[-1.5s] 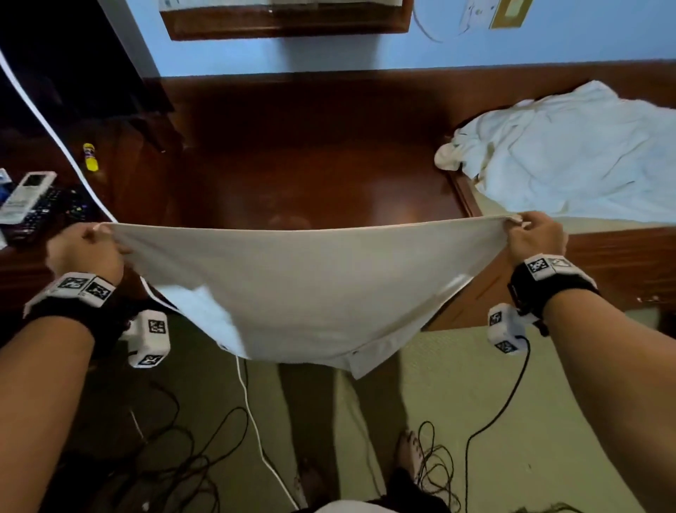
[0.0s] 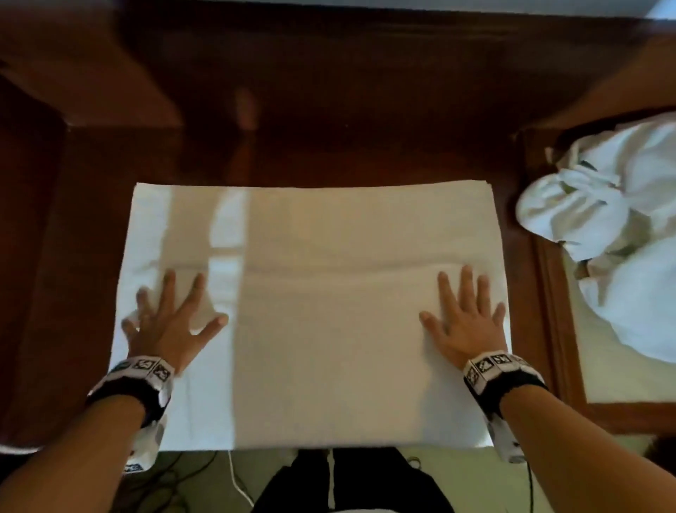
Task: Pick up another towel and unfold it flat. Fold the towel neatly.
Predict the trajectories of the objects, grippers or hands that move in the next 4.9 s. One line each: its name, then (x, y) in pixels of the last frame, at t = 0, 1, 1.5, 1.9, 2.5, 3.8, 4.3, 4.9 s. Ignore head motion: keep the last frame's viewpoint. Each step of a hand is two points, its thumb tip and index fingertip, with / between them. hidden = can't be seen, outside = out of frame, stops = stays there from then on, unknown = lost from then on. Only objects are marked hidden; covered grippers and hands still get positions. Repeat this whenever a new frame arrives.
white hotel towel with gold lettering: (315, 315) (310, 283) (309, 273) (309, 270) (312, 289) (300, 299) (285, 310) (283, 294)
left hand: (226, 318)/(200, 276) (238, 328)/(218, 283) (245, 291)/(223, 251) (255, 336)/(232, 292) (128, 422)/(146, 394) (213, 419)/(186, 385) (257, 392)/(234, 345) (254, 390)/(232, 343)
right hand: (425, 313)/(444, 275) (407, 317)/(430, 281) (402, 282)/(429, 246) (399, 341)/(423, 300) (339, 389)/(350, 342) (499, 407)/(512, 393) (422, 357)/(429, 369) (428, 418)/(428, 405)

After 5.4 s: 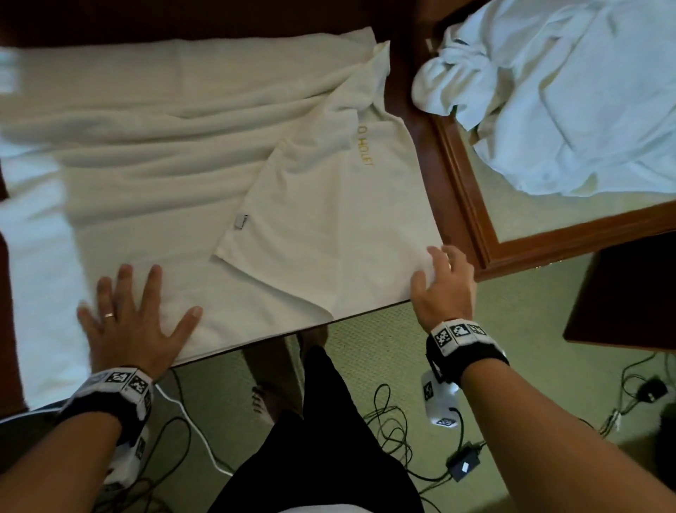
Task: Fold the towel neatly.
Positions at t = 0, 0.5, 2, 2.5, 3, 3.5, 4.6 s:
white hotel towel with gold lettering: (217, 201) (212, 201) (224, 197) (219, 167) (235, 213) (226, 211) (232, 190)
left hand: (193, 310)/(153, 273) (192, 319)/(150, 281) (161, 313)/(120, 270) (186, 329)/(132, 265) (103, 439)/(117, 380) (34, 387)/(45, 407) (139, 301)/(109, 266)
right hand: (420, 273)/(430, 253) (307, 255)/(314, 240) (356, 254)/(363, 220) (329, 284)/(335, 222) (415, 312)/(401, 296) (432, 283)/(425, 282) (347, 242)/(351, 204)

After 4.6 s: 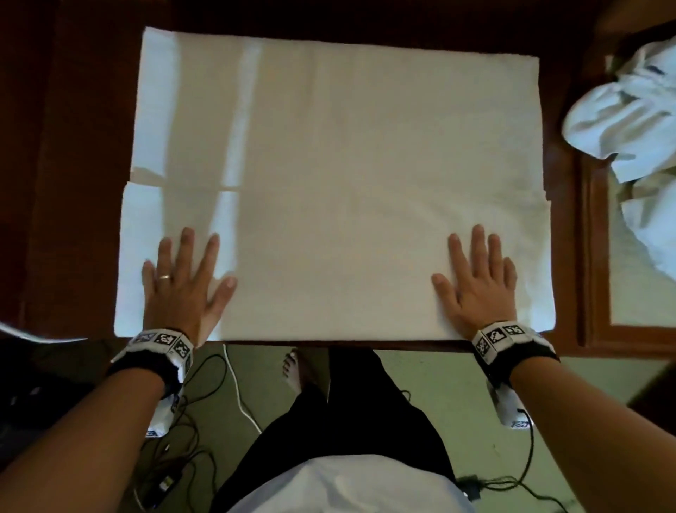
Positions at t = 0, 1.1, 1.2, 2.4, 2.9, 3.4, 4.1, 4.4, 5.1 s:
white hotel towel with gold lettering: (338, 193) (339, 202) (339, 202) (338, 229) (350, 200) (360, 187) (338, 236) (340, 247) (347, 260)
left hand: (230, 279)/(211, 238) (284, 291)/(282, 242) (229, 260)/(217, 215) (243, 109)/(242, 82) (235, 59)/(232, 54) (202, 66)/(184, 66) (211, 295)/(225, 258) (214, 324)/(234, 280) (199, 332)/(192, 292)
right hand: (438, 277)/(455, 237) (394, 274)/(405, 232) (393, 276)/(404, 233) (469, 123)/(460, 87) (480, 74)/(483, 57) (546, 68)/(547, 60) (514, 293)/(502, 257) (528, 319)/(506, 271) (448, 324)/(437, 300)

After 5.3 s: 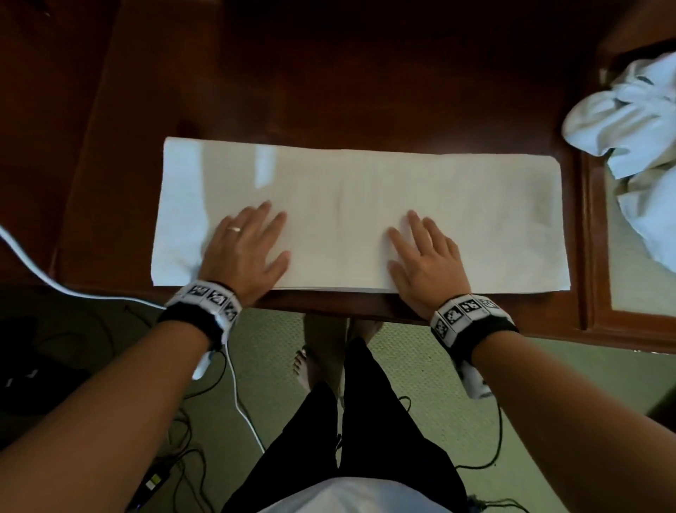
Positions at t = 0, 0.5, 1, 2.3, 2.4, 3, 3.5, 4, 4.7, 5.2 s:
white hotel towel with gold lettering: (361, 219) (361, 219) (361, 219) (365, 221) (387, 204) (437, 144) (408, 183) (410, 190) (400, 200) (397, 197)
left hand: (287, 254)/(280, 217) (289, 238)/(266, 199) (331, 244)/(311, 206) (330, 230)/(308, 201) (328, 220)/(308, 199) (317, 202)/(313, 198) (313, 242)/(344, 213) (301, 241)/(319, 224) (304, 256)/(310, 243) (322, 246)/(329, 238)
right hand: (394, 264)/(394, 232) (364, 244)/(368, 210) (483, 220)/(504, 194) (524, 241)/(530, 240) (552, 193)/(558, 193) (503, 105)/(521, 80) (391, 298)/(390, 258) (401, 320)/(404, 293) (381, 320)/(396, 311) (372, 285)/(377, 291)

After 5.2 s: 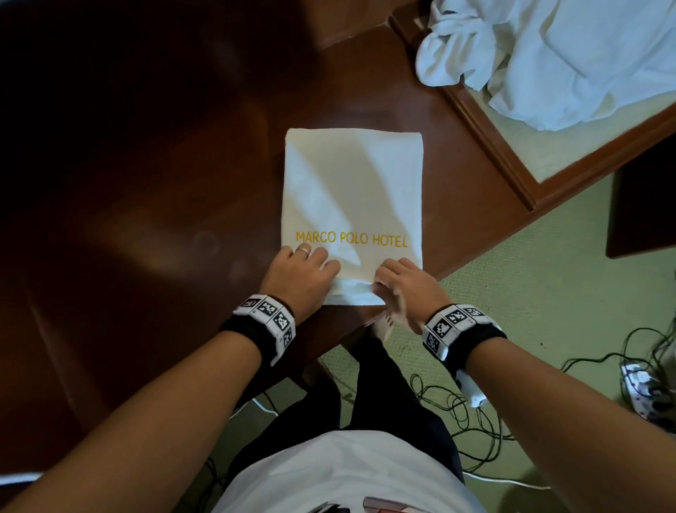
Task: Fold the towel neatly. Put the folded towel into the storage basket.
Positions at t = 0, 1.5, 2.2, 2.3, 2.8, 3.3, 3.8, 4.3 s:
white hotel towel with gold lettering: (352, 215) (359, 223) outside outside outside outside outside outside
left hand: (316, 285)/(318, 276) (340, 257)/(313, 249) outside outside outside outside outside outside
right hand: (374, 286)/(380, 288) (396, 246)/(411, 246) outside outside outside outside outside outside

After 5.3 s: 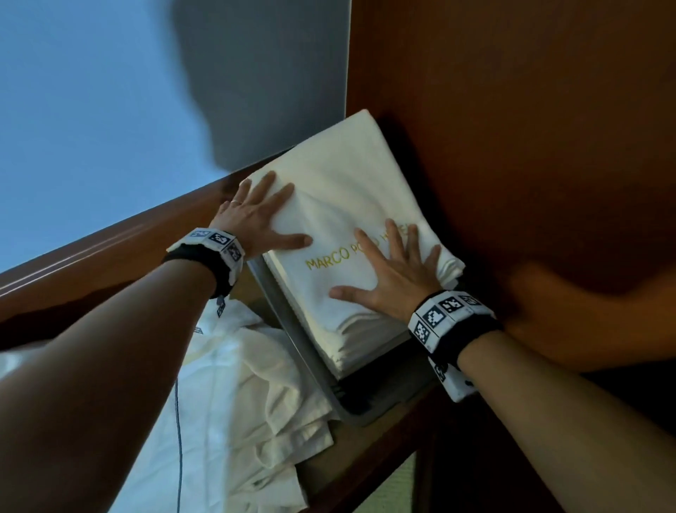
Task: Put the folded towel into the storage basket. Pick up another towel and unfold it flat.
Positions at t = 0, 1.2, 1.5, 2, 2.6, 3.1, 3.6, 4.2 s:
white hotel towel with gold lettering: (343, 217) (308, 250) (308, 250) hidden hidden hidden hidden hidden
white hotel towel with gold lettering: hidden (36, 475) (36, 475) (21, 489) outside outside outside outside
left hand: (307, 240)/(290, 184) outside outside outside outside unknown
right hand: (334, 290)/(359, 230) outside outside outside outside unknown

